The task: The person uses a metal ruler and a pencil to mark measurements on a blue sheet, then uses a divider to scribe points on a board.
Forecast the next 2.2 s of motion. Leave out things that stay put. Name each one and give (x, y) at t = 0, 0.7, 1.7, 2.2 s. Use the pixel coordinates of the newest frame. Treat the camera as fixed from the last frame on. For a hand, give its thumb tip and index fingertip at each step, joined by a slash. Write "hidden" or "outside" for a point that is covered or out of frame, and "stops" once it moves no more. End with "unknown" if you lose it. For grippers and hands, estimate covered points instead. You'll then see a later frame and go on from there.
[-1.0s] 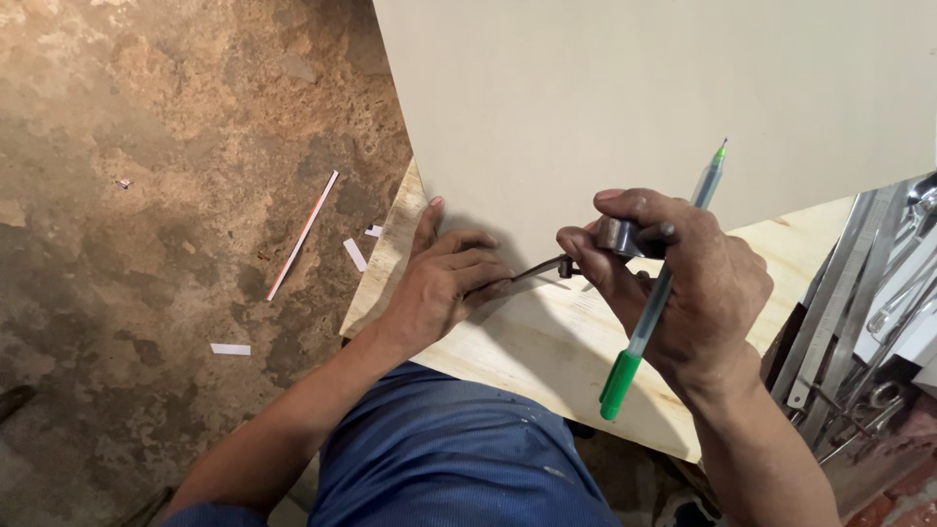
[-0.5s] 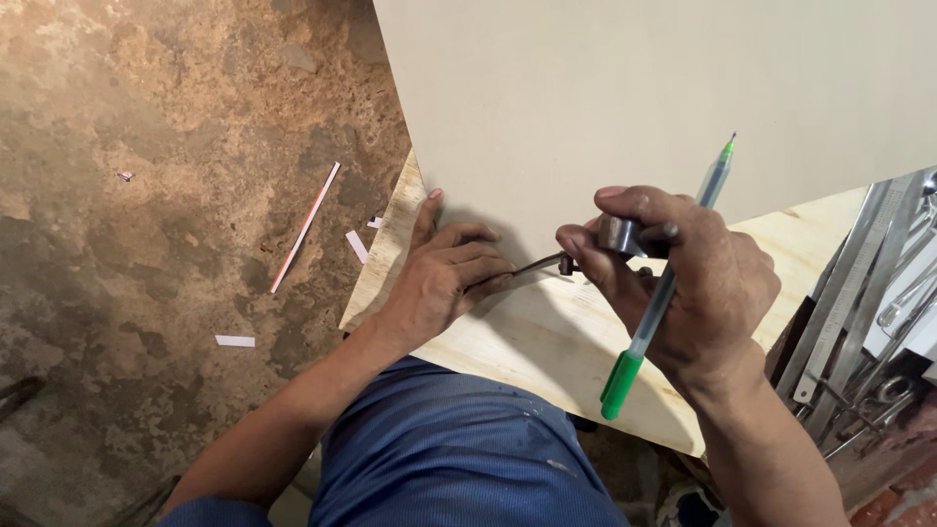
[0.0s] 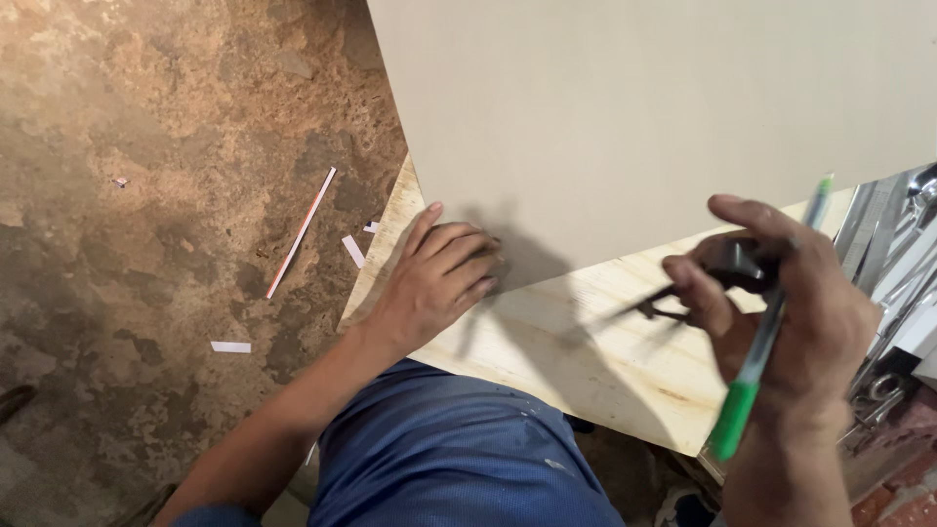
metal divider compass: (685, 287) (693, 323) stops
pen with green cap: (772, 318) (572, 357) (570, 336) (575, 336)
left hand: (494, 288)/(498, 263) (487, 313)/(502, 277) stops
right hand: (654, 245)/(702, 190) (537, 314)/(533, 295) (518, 295)/(528, 289) (517, 296)/(527, 289)

